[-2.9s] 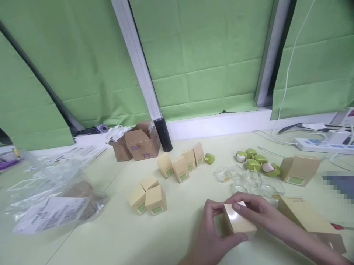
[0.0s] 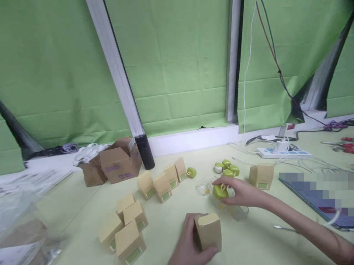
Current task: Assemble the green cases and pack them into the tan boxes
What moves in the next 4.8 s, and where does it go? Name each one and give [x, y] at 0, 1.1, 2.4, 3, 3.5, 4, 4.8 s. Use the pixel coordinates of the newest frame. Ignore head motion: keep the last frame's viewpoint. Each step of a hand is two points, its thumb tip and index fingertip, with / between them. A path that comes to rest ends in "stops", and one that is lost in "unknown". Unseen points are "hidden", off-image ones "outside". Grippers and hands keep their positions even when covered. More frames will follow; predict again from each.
small tan box: [209, 232] [209, 242] [210, 232] [210, 236] [181, 213] [168, 212] [168, 212]
green case lid: [221, 191] [208, 219] hidden hidden hidden hidden hidden
clear plastic case body: [221, 202] [202, 231] hidden hidden hidden hidden hidden
left hand: [213, 251]/[207, 221] [219, 264]/[199, 230] [214, 258]/[201, 223] [216, 260]/[202, 223] [178, 222]/[177, 208] [210, 216]/[204, 194] [210, 199]/[201, 188]
right hand: [224, 199]/[214, 185] [212, 233]/[202, 205] [214, 224]/[202, 214] [207, 217]/[201, 212] [230, 198]/[224, 195] [268, 212]/[264, 217] [192, 170]/[191, 166]

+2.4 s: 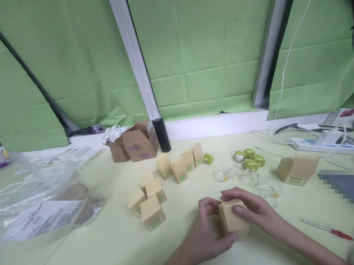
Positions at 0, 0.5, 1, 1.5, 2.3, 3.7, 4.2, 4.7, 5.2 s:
small tan box: [234, 219] [233, 223] [202, 195] [190, 191] stops
small tan box: [197, 155] [197, 155] [197, 155] [197, 155] [197, 155] [197, 155] [197, 155] [228, 188] [241, 229]
green case lid: [209, 158] [209, 158] [209, 158] [209, 158] [212, 154] [232, 213] [229, 213] [270, 177] [250, 191]
clear plastic case body: [221, 174] [221, 174] [221, 174] [221, 174] [220, 178] [228, 220] [229, 222] [264, 181] [249, 201]
left hand: [232, 239]/[219, 206] [234, 241]/[221, 206] [195, 201]/[193, 189] [230, 202]/[223, 180] [227, 185]/[218, 173] [235, 231]/[217, 195] [203, 148]/[200, 142] [229, 190]/[226, 184] [258, 244]/[245, 226]
right hand: [236, 211]/[222, 199] [228, 203]/[219, 197] [257, 188]/[247, 184] [298, 207]/[292, 211] [209, 155]/[208, 151] [236, 225]/[221, 203] [233, 227]/[219, 202] [262, 187]/[257, 165] [256, 198]/[240, 178]

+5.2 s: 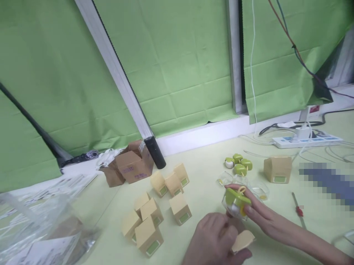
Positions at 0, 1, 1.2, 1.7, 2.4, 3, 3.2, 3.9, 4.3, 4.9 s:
small tan box: [235, 239] [233, 241] [233, 236] [236, 227] [231, 225] [187, 217] stops
green case lid: [237, 198] [228, 221] [225, 224] hidden hidden hidden hidden hidden hidden hidden
green case lid: [229, 163] [229, 163] [229, 163] [229, 163] [229, 163] [229, 163] [229, 163] [227, 163] [219, 164] [233, 226]
clear plastic case body: [234, 208] [229, 230] hidden hidden hidden hidden hidden hidden hidden hidden
clear plastic case body: [224, 180] [224, 180] [224, 180] [224, 180] [224, 180] [224, 180] [221, 180] [232, 225] [233, 232] [229, 234]
left hand: [247, 252]/[235, 235] [225, 242]/[219, 224] [230, 243]/[216, 221] [233, 244]/[225, 218] [232, 245]/[228, 213] [191, 218]/[189, 198] [215, 210]/[211, 187] [239, 239]/[226, 218] [243, 250]/[229, 222] [247, 247]/[229, 223]
right hand: [240, 204]/[227, 186] [235, 232]/[218, 208] [236, 219]/[221, 201] [239, 220]/[223, 200] [228, 208]/[221, 187] [226, 184]/[226, 175] [221, 185]/[216, 176] [219, 158]/[219, 153] [215, 165]/[217, 162] [240, 241]/[228, 226]

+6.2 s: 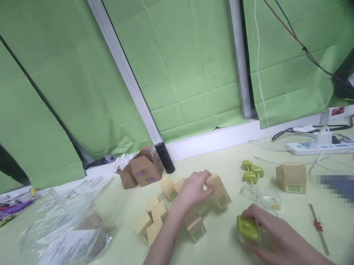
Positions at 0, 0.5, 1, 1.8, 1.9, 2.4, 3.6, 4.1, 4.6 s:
small tan box: [218, 191] [243, 233] [250, 235] [246, 231] [245, 232] [244, 234] [209, 190] stops
small tan box: [291, 178] [291, 178] [291, 178] [291, 178] [291, 178] [291, 178] [238, 236] [240, 236] [242, 238]
green case lid: [248, 228] [243, 201] [244, 216] hidden hidden hidden hidden hidden hidden
green case lid: [257, 172] [257, 172] [257, 172] [257, 172] [257, 172] [257, 172] hidden [262, 170] [270, 190]
clear plastic case body: [246, 237] [236, 209] [241, 223] hidden hidden hidden hidden hidden hidden
left hand: [213, 189]/[211, 180] [241, 241]/[256, 225] [237, 238]/[227, 212] [243, 249]/[230, 218] [243, 248]/[225, 215] [243, 249]/[233, 217] [244, 253]/[225, 216] [244, 254]/[223, 220] [243, 255]/[224, 220]
right hand: [251, 238]/[241, 218] [242, 209]/[233, 193] [246, 229]/[235, 209] [241, 220]/[231, 212] [237, 217]/[229, 216] [235, 219]/[230, 220] [258, 179]/[242, 173] [266, 174]/[258, 170] [272, 199]/[262, 186]

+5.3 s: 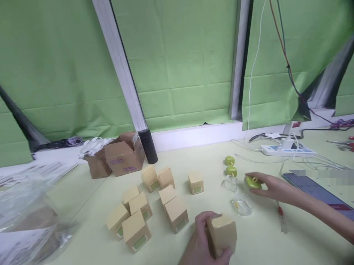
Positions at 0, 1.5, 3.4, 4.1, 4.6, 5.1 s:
small tan box: [222, 235] [226, 227] [173, 232] stops
green case lid: [231, 172] [231, 172] [240, 164] [239, 204] [238, 213] [234, 217]
clear plastic case body: [242, 206] [242, 206] [242, 206] [232, 214] [235, 221] [230, 224]
left hand: [229, 258]/[214, 217] [226, 250]/[214, 218] [247, 244]/[232, 201] [242, 230]/[231, 207] [243, 239]/[221, 200] unknown
right hand: [251, 189]/[245, 175] [227, 210]/[225, 218] [240, 169]/[235, 159] [242, 215]/[232, 199] [242, 228]/[229, 206] [238, 225]/[227, 205]

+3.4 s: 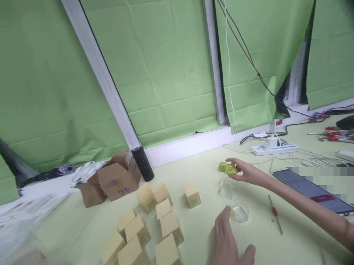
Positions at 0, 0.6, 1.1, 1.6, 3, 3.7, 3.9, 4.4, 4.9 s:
small tan box: [146, 198] [146, 198] [146, 198] hidden [233, 236] [235, 232] stops
green case lid: [231, 170] [234, 212] [236, 221] [235, 226] [228, 220] hidden hidden hidden hidden
clear plastic case body: [240, 213] [232, 224] [235, 232] [232, 236] [229, 230] hidden hidden hidden hidden
left hand: [247, 255]/[227, 211] [241, 240]/[229, 217] [243, 251]/[219, 210] unknown
right hand: [231, 175]/[226, 166] [237, 224]/[227, 208] [240, 238]/[225, 216] [238, 235]/[225, 215] [232, 237]/[224, 221] [229, 220]/[231, 223] [236, 219]/[220, 210] [223, 218]/[219, 219] [222, 219]/[217, 216]

